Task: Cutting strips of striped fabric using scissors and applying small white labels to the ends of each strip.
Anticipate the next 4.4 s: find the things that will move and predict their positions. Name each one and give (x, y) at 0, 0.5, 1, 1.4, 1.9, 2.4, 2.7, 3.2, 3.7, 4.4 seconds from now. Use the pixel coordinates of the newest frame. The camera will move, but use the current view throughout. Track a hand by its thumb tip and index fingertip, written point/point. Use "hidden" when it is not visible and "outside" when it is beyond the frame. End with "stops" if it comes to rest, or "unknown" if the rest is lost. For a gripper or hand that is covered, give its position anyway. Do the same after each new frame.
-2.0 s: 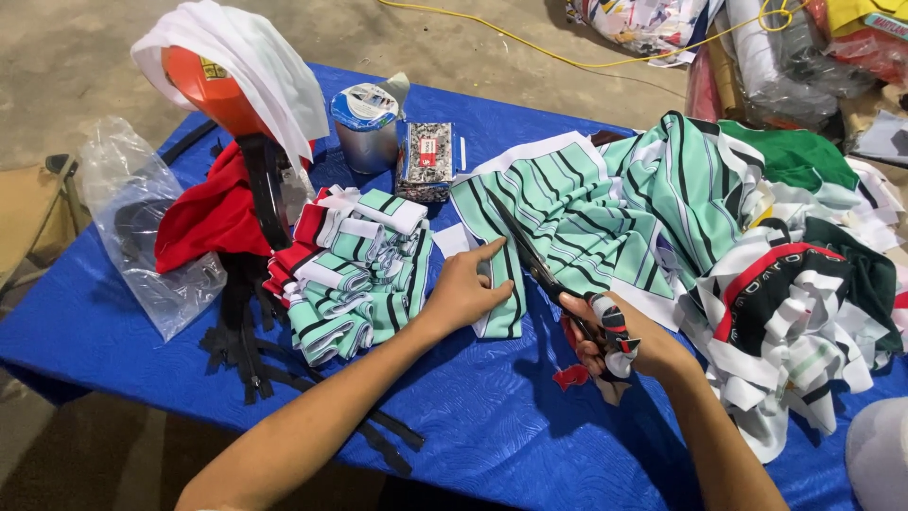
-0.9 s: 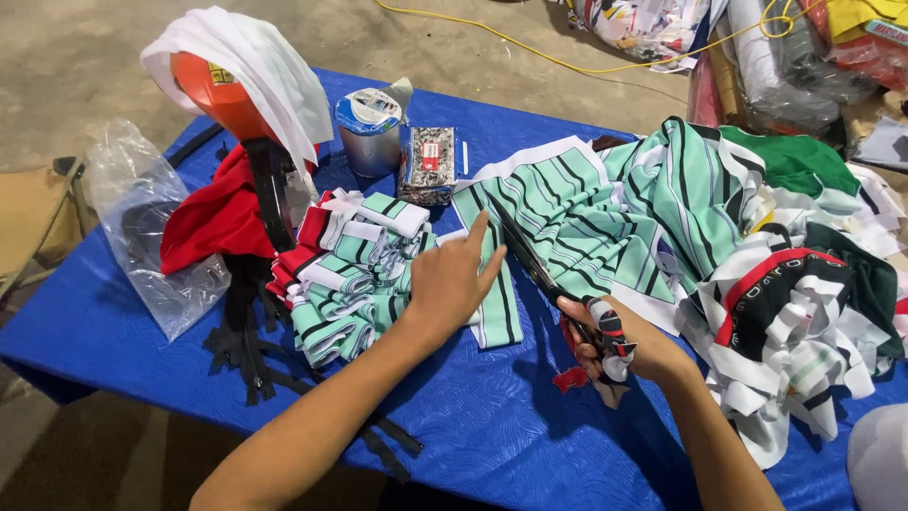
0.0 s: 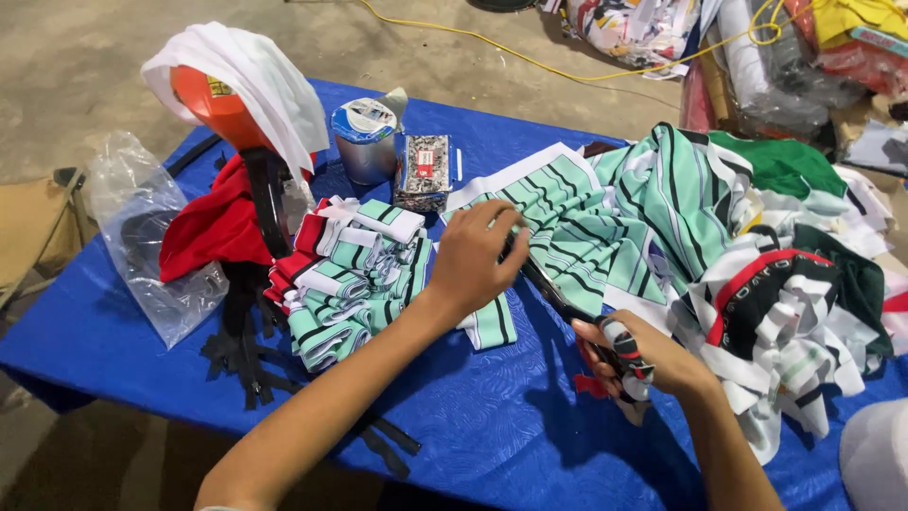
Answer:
left hand: (531, 235)/(523, 226) (640, 247)/(579, 286) (510, 241)/(495, 221) (500, 270)/(496, 258) (520, 282)/(506, 264) (497, 274)/(503, 262) stops
right hand: (568, 328)/(594, 370) (563, 328)/(586, 373) (562, 335)/(580, 382) (562, 334)/(577, 380) (564, 333)/(578, 379) (567, 330)/(591, 376) stops

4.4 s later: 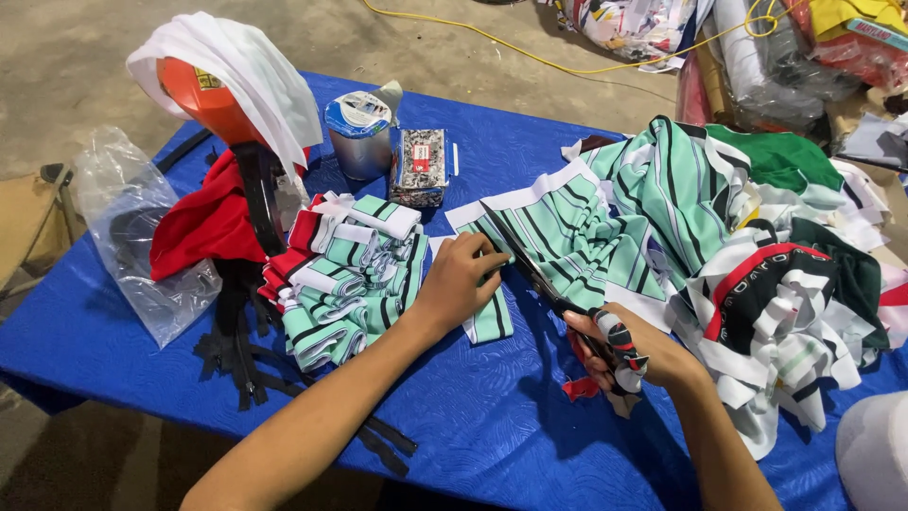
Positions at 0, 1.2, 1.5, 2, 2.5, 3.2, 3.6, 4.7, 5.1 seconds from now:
black scissors with cloth-wrapped handles: (559, 302) (551, 294) (549, 294) (560, 304) (557, 312) (545, 307) (544, 305) (540, 300) (538, 294)
mint striped strip with white backing: (488, 304) (489, 308) (489, 308) (484, 298) (484, 283) (487, 277) stops
left hand: (497, 270)/(507, 259) (498, 273)/(507, 262) (498, 273)/(506, 263) (529, 221)/(515, 225) (534, 172)/(524, 181) (485, 223)/(481, 216) (479, 237)/(490, 222) (495, 248)/(484, 211) (497, 250)/(484, 208)
right hand: (559, 324)/(587, 366) (548, 314)/(576, 355) (550, 315)/(579, 353) (549, 316)/(579, 354) (538, 327)/(575, 372) (523, 333)/(554, 376) (521, 329)/(550, 373) (529, 318)/(549, 361) (531, 312)/(548, 354)

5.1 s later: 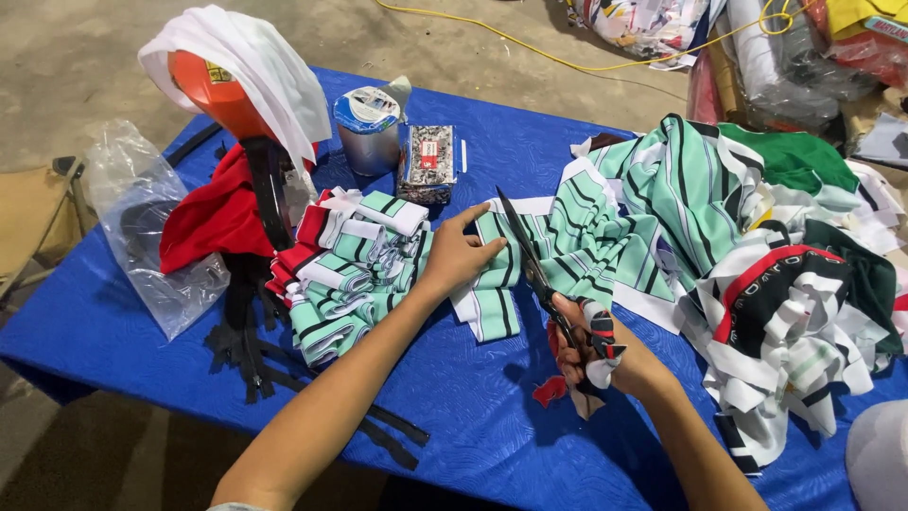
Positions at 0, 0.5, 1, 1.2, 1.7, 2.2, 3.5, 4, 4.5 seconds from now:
black scissors with cloth-wrapped handles: (545, 294) (543, 293) (544, 288) (543, 288) (542, 287) (538, 282) (531, 271) (525, 260) (551, 256)
left hand: (504, 248)/(491, 207) (504, 249)/(490, 205) (504, 251)/(489, 206) (504, 249)/(489, 204) (502, 249)/(488, 204) (503, 249)/(489, 204) (503, 250)/(487, 206) (504, 250)/(488, 205) (491, 233)/(486, 190)
right hand: (538, 312)/(554, 355) (539, 306)/(551, 348) (549, 300)/(557, 340) (553, 295)/(560, 335) (544, 294)/(547, 334) (545, 284)/(546, 324) (550, 274)/(543, 312) (541, 256)/(532, 293) (547, 280)/(558, 305)

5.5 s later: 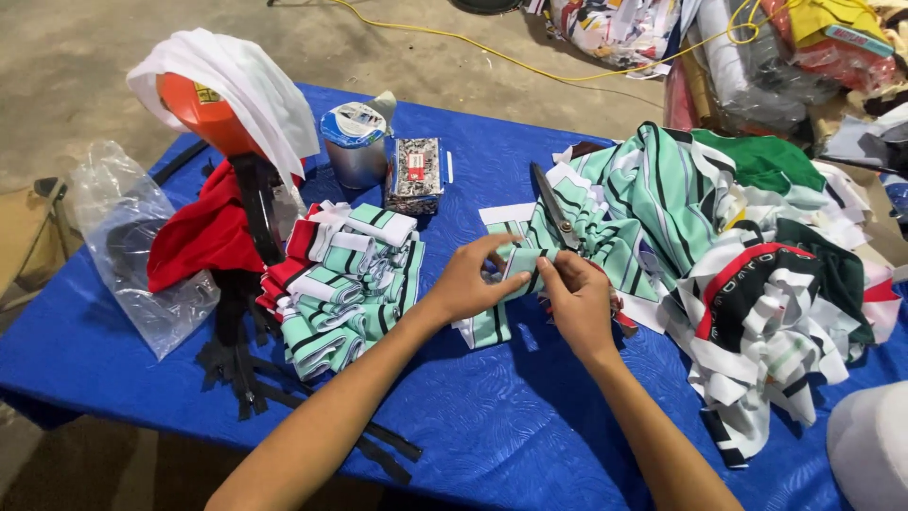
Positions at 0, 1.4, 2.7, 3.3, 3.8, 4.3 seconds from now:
mint striped strip with white backing: (516, 274) (500, 264) (503, 262) (494, 259) stops
left hand: (527, 281)/(522, 240) (477, 208)/(481, 201) (506, 317)/(509, 280) (501, 324)/(504, 273) (499, 324)/(497, 285) (493, 340)/(504, 310)
right hand: (541, 263)/(537, 271) (495, 330)/(503, 332) (514, 346)/(519, 348) (503, 353)/(507, 352) (499, 363)/(501, 360) (499, 327)/(499, 314)

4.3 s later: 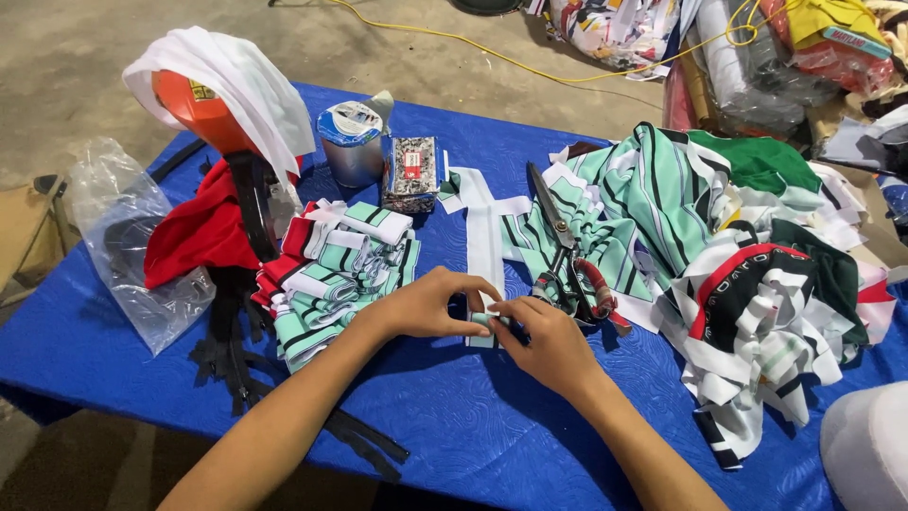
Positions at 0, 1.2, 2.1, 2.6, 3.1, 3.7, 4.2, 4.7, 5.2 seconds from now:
left hand: (488, 338)/(499, 309) (487, 342)/(485, 327) (486, 328)/(484, 307) (483, 326)/(477, 322) (486, 320)/(480, 317) (491, 338)/(481, 326) (485, 317)/(480, 328) (482, 322)/(484, 301) (487, 331)/(489, 308)
right hand: (493, 325)/(494, 312) (491, 360)/(504, 358) (497, 318)/(496, 303) (492, 342)/(500, 336) (489, 353)/(500, 352) (492, 334)/(496, 329) (485, 361)/(491, 352) (482, 377)/(490, 371) (493, 381)/(502, 372)

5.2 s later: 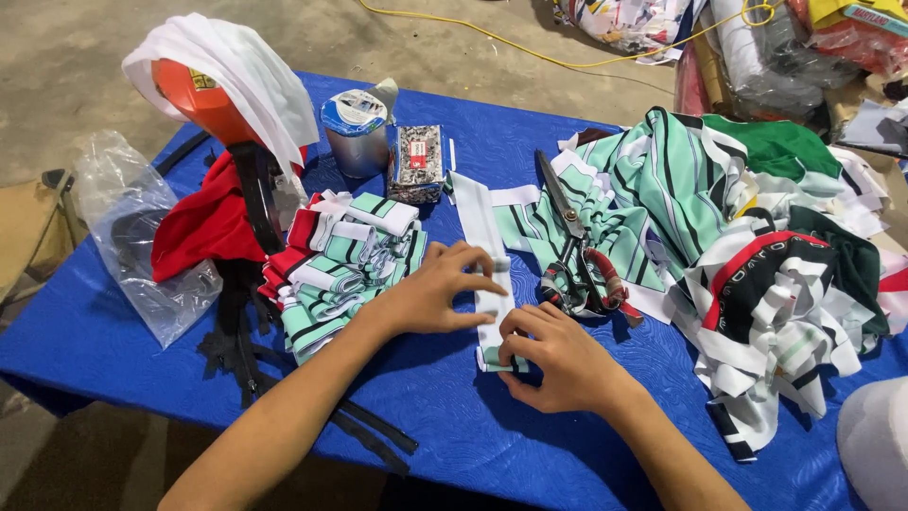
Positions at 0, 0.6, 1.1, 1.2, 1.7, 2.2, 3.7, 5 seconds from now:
left hand: (494, 323)/(496, 300) (490, 335)/(493, 312) (491, 335)/(493, 311) (491, 335)/(493, 310) (497, 345)/(491, 339) (493, 354)/(495, 350) (499, 308)/(498, 328) (483, 338)/(484, 326)
right hand: (501, 373)/(510, 364) (497, 377)/(509, 361) (503, 356)/(504, 348) (500, 356)/(502, 347) (503, 381)/(512, 365) (503, 374)/(510, 367) (489, 341)/(486, 339) (494, 337)/(492, 331)

